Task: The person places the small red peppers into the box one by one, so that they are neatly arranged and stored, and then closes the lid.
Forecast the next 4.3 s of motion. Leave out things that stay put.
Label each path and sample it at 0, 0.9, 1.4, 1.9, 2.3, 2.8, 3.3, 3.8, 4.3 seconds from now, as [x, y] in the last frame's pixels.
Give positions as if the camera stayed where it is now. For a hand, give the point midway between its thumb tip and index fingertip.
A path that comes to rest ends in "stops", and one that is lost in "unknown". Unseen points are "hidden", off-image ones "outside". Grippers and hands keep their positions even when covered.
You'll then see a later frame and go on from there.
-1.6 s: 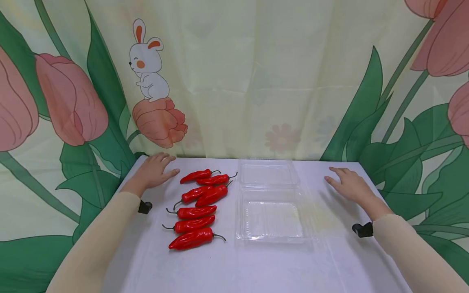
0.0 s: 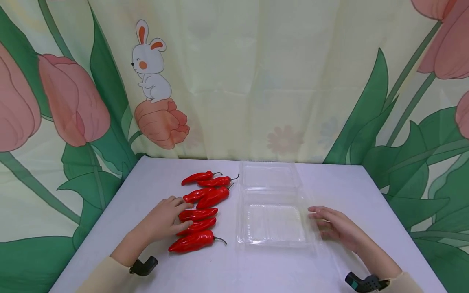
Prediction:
red chili pepper: [194, 242] [197, 241] [198, 244] [199, 244] [202, 241] [210, 234] [207, 229] [203, 218] [224, 217]
left hand: [193, 220] [198, 250] [201, 250] [203, 248] [208, 244] [213, 235] [206, 232] [203, 221] [223, 219]

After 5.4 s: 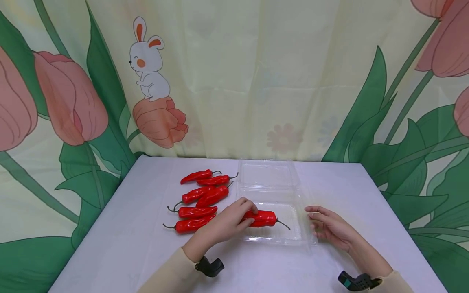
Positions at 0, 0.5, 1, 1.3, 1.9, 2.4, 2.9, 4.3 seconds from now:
red chili pepper: [258, 219] [264, 225] [263, 230] stops
left hand: [258, 221] [265, 225] [264, 231] [264, 233] [263, 233] [259, 231] [249, 227] [229, 206]

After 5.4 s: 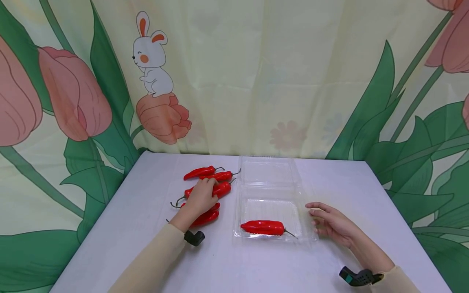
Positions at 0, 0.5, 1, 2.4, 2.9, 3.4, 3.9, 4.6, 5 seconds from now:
red chili pepper: [218, 191] [219, 194] [217, 190] [228, 182] [240, 186] [252, 191] [262, 198] [265, 207] [266, 211]
left hand: [219, 195] [220, 198] [219, 194] [231, 184] [242, 190] [253, 196] [265, 203] [268, 212] [267, 214]

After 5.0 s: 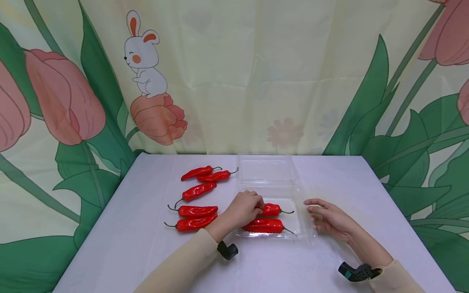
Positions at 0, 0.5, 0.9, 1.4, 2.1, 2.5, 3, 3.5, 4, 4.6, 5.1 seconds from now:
left hand: [266, 213] [265, 214] [264, 213] [263, 212] [248, 208] [239, 208] [230, 206] [225, 194] [222, 183] [219, 177] [219, 178]

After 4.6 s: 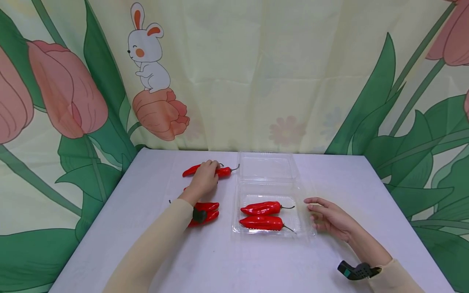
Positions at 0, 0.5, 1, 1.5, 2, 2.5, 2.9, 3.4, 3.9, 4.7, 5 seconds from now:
red chili pepper: [218, 173] [218, 174] [218, 174] [216, 175] [216, 174] [215, 173] [216, 170] [223, 173] [230, 173] [244, 175] [249, 179]
left hand: [221, 174] [220, 175] [221, 178] [219, 178] [217, 177] [216, 176] [217, 173] [224, 175] [233, 176] [244, 180] [250, 183]

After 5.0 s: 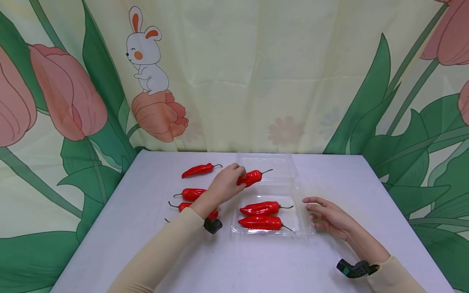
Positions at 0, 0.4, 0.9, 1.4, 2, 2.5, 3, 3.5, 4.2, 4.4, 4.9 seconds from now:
red chili pepper: [248, 179] [253, 183] [261, 190] [262, 194] stops
left hand: [248, 183] [253, 187] [261, 195] [262, 198] [263, 199] [259, 198] [253, 197] [242, 198] [223, 208] [219, 211] [211, 218]

